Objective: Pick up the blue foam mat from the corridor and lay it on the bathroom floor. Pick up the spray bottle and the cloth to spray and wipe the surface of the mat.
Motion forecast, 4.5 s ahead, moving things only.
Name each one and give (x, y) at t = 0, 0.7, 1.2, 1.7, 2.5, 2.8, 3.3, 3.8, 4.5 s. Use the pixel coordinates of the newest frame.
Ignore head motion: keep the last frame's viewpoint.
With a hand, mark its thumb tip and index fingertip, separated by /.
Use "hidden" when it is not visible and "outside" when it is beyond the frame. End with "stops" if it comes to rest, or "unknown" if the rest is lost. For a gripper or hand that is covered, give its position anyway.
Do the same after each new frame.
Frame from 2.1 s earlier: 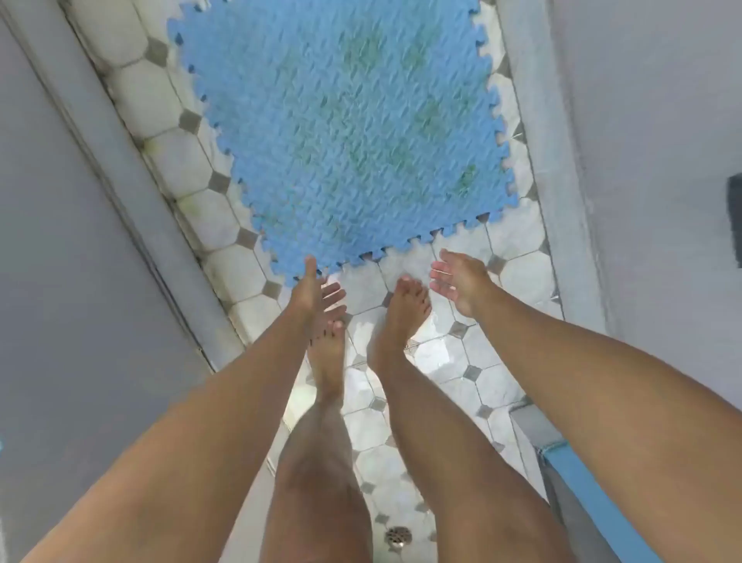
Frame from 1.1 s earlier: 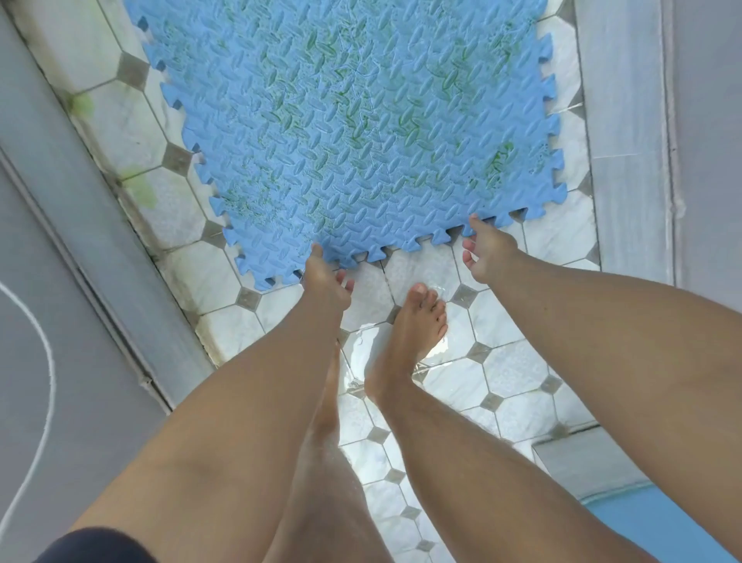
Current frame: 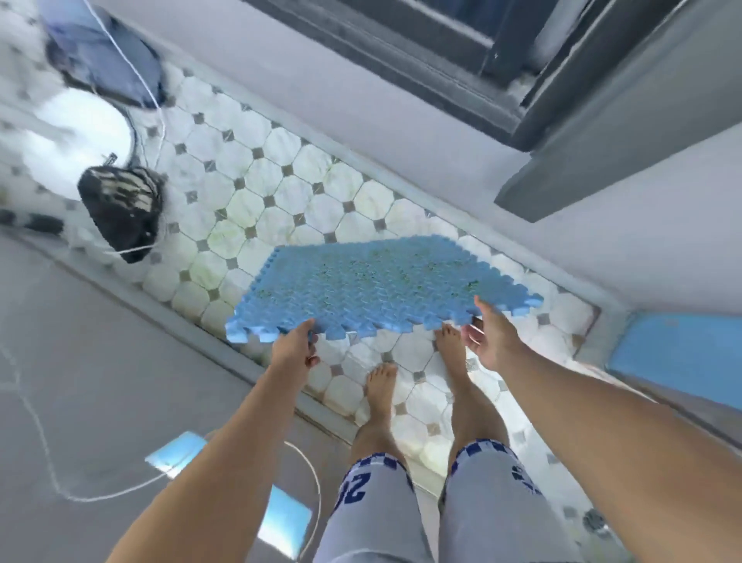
blue foam mat: (377, 284) (575, 455) (627, 533) (670, 531) (626, 497) (614, 489) (579, 466) stops
left hand: (315, 325)/(315, 334) (573, 415)/(557, 402) (714, 516)/(700, 503) outside (711, 503)/(692, 487) (700, 507)/(677, 478) outside outside unknown
right hand: (472, 297)/(471, 307) outside outside outside outside outside outside outside outside

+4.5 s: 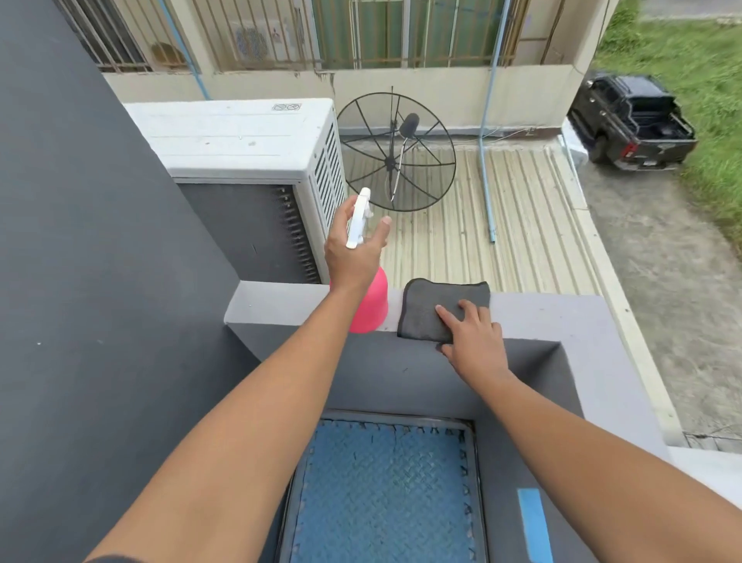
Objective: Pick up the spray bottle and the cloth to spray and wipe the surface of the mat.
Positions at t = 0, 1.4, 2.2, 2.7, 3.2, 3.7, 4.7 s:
pink spray bottle: (370, 290) outside outside outside outside outside outside
dark grey and yellow cloth: (441, 309) (394, 553) (358, 507) (348, 502) (312, 549) (335, 506) outside
left hand: (387, 219)/(363, 200) outside outside outside outside outside outside
right hand: (441, 345)/(443, 306) (397, 556)/outside (360, 517)/(366, 526) (347, 509)/(344, 499) outside (329, 535)/(324, 526) outside

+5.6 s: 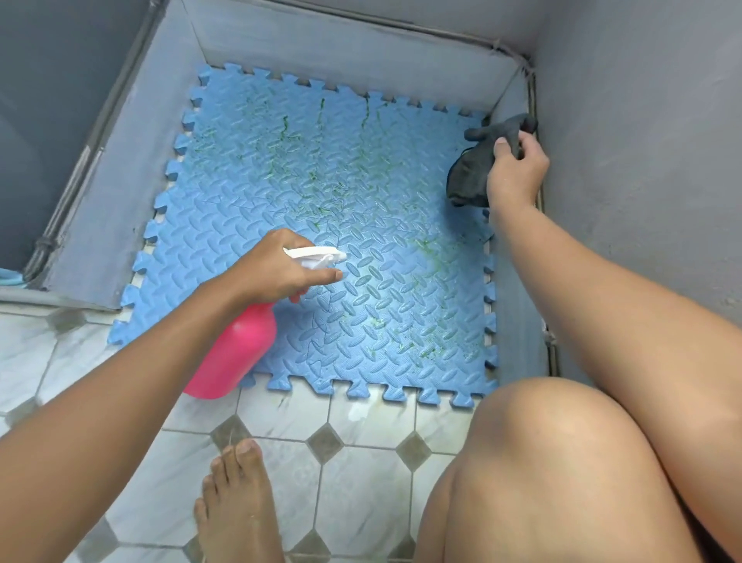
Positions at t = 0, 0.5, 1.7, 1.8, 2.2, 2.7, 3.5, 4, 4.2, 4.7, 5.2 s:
pink spray bottle: (239, 339) (229, 332) (227, 336) (231, 337) (232, 347) (216, 365) (178, 394) (172, 401) (178, 393) (202, 391) (206, 391)
dark grey and yellow cloth: (481, 166) (483, 189) (452, 214) (398, 250) (438, 225) (443, 231) (449, 217) (420, 227) (315, 340) (453, 244) (451, 260)
left hand: (341, 274)/(311, 280) (321, 253)/(304, 257) (317, 256)/(303, 258) (321, 257)/(306, 263) (335, 284)/(314, 284) (326, 309)/(293, 309) (297, 334)/(245, 334) (286, 328)/(235, 332) (283, 313)/(242, 322) (317, 332)/(272, 329) (306, 330)/(317, 320)
right hand: (501, 142)/(497, 138) (500, 165)/(498, 155) (443, 243)/(443, 223) (388, 282)/(382, 263) (449, 231)/(444, 223) (438, 244)/(440, 232) (444, 227)/(462, 216) (400, 245)/(407, 231) (325, 379)/(315, 363) (456, 252)/(468, 247) (456, 276)/(468, 267)

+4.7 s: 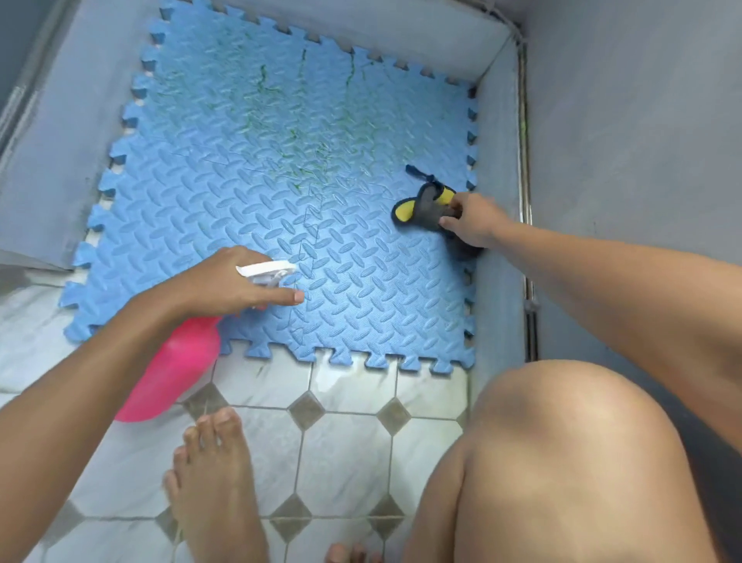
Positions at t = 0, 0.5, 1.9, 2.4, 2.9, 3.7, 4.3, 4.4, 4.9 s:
pink spray bottle: (179, 355) (185, 354) (178, 368) (104, 374) outside (138, 257) (181, 208) (194, 192) (213, 168)
dark grey and yellow cloth: (437, 215) (436, 230) (436, 214) (327, 236) (169, 162) (373, 205) (442, 198) stops
left hand: (304, 296)/(253, 293) (298, 290)/(303, 283) (286, 277)/(264, 292) (189, 265)/(156, 279) (60, 272)/(48, 274) (234, 169)/(191, 170) (273, 125)/(241, 140) (280, 109)/(235, 117) (297, 88)/(258, 88)
right hand: (440, 223)/(452, 219) (440, 247)/(451, 238) (429, 221)/(445, 201) (317, 261)/(319, 244) (181, 175)/(187, 169) (390, 220)/(375, 208) (432, 199)/(447, 191) stops

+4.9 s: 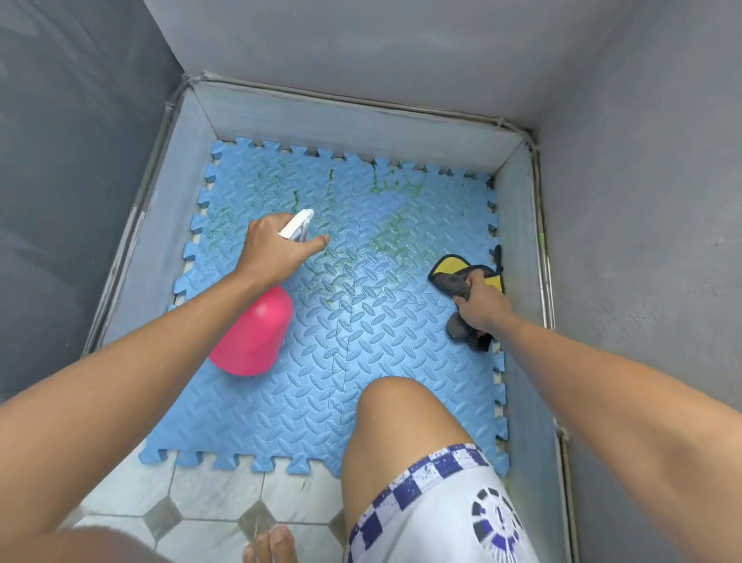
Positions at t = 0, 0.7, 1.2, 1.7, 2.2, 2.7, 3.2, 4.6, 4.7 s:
pink spray bottle: (257, 320) (272, 304) (271, 307) (296, 291) (297, 291) (291, 296) (280, 286) (248, 339) (249, 346)
dark grey and yellow cloth: (466, 293) (467, 295) (464, 291) (463, 289) (463, 290) (472, 235) (364, 199) (455, 222) (490, 217)
left hand: (326, 237)/(293, 247) (359, 248)/(320, 250) (358, 242)/(312, 247) (387, 231)/(341, 234) (386, 233)/(351, 235) (367, 222)/(338, 232) (342, 208)/(319, 216) (324, 265)/(290, 273) (318, 272)/(287, 281)
right hand: (456, 298)/(470, 287) (456, 299)/(468, 288) (452, 305)/(460, 293) (453, 306)/(462, 293) (453, 307)/(461, 292) (473, 231)/(488, 221) (348, 221)/(345, 198) (462, 234)/(464, 219) (490, 230)/(500, 218)

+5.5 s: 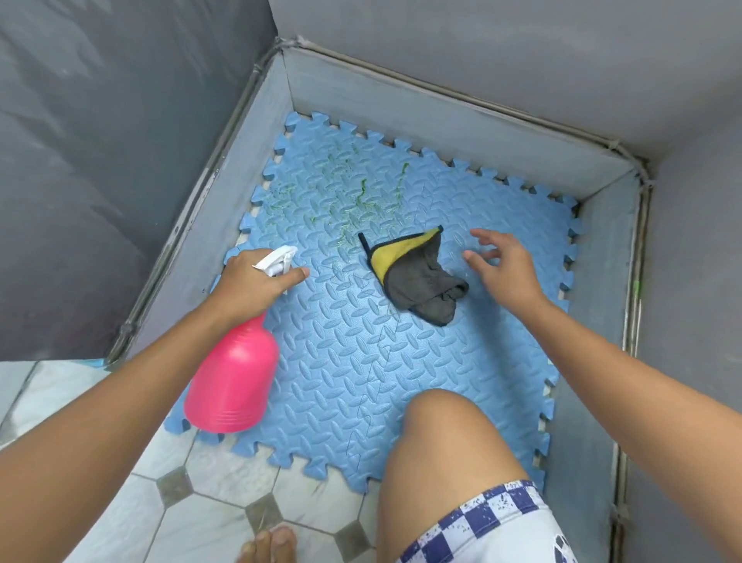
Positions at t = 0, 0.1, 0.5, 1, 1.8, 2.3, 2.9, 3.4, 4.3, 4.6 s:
pink spray bottle: (236, 362) (236, 363) (239, 358) (248, 321) (263, 316) (261, 316) (250, 338) (232, 360) (236, 326) (231, 327)
dark grey and yellow cloth: (415, 275) (415, 275) (420, 259) (541, 234) (528, 231) (529, 231) (529, 229) (528, 228) (525, 224) (415, 163)
left hand: (308, 268)/(280, 283) (312, 270)/(287, 289) (316, 262)/(280, 281) (312, 221)/(271, 239) (347, 236)/(310, 245) (346, 243)/(307, 249) (347, 278)/(302, 272) (309, 262)/(270, 273) (299, 223)/(256, 241) (301, 232)/(258, 246)
right hand: (464, 255)/(468, 236) (445, 262)/(448, 244) (417, 282)/(416, 257) (521, 242)/(541, 236) (502, 240)/(521, 230) (501, 240)/(521, 229) (501, 240)/(522, 227) (501, 240)/(519, 229) (498, 233)/(514, 224) (393, 175)/(406, 166)

